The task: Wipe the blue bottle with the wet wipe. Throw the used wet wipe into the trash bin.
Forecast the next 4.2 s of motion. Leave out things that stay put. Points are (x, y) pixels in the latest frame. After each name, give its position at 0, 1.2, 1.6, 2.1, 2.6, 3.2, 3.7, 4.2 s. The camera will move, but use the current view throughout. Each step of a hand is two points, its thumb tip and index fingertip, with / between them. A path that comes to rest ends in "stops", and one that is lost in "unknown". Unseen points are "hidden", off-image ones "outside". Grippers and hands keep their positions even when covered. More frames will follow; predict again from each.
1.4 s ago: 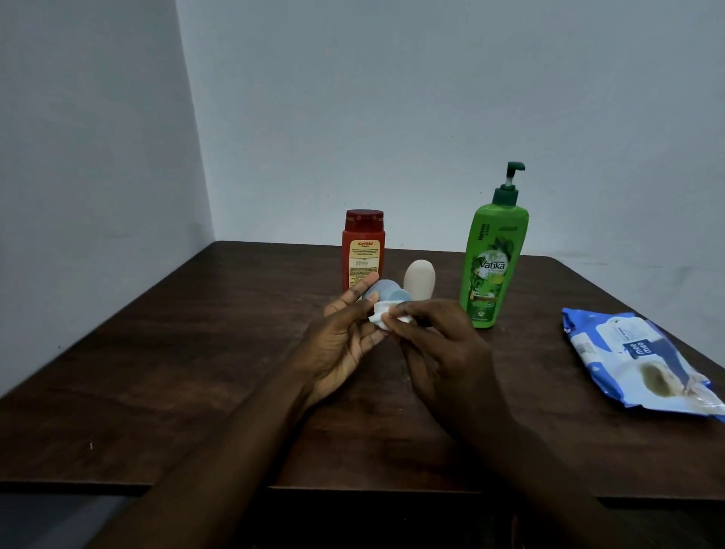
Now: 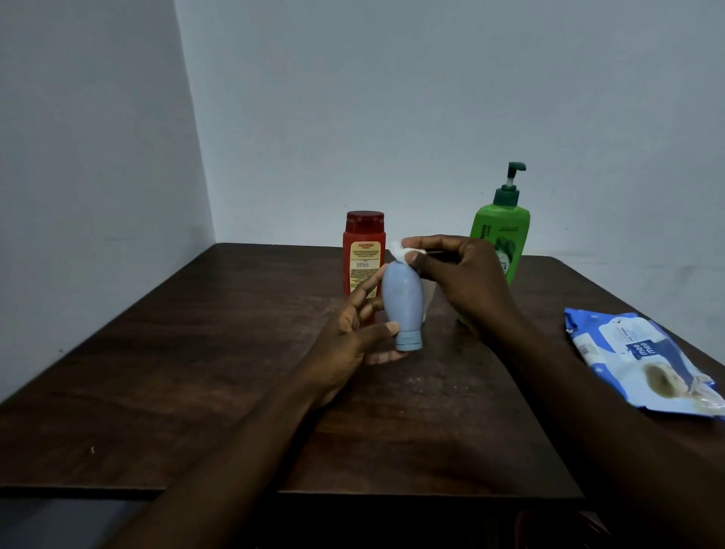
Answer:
small blue bottle: (403, 303) (299, 291) stops
white wet wipe: (402, 252) (314, 306) (313, 304) (314, 304) (320, 308) (397, 369) (464, 372) (608, 495)
left hand: (400, 326)/(388, 269) (297, 310)/(295, 279) (297, 306)/(297, 281) (296, 309)/(293, 282) (274, 304)/(264, 280) (411, 358)/(406, 327) (453, 370)/(449, 359) (608, 498)/(603, 482)
right hand: (406, 250)/(404, 242) (311, 312)/(317, 299) (311, 310)/(317, 296) (314, 309)/(319, 294) (321, 311)/(325, 294) (410, 364)/(406, 348) (483, 388)/(475, 355) (623, 490)/(612, 457)

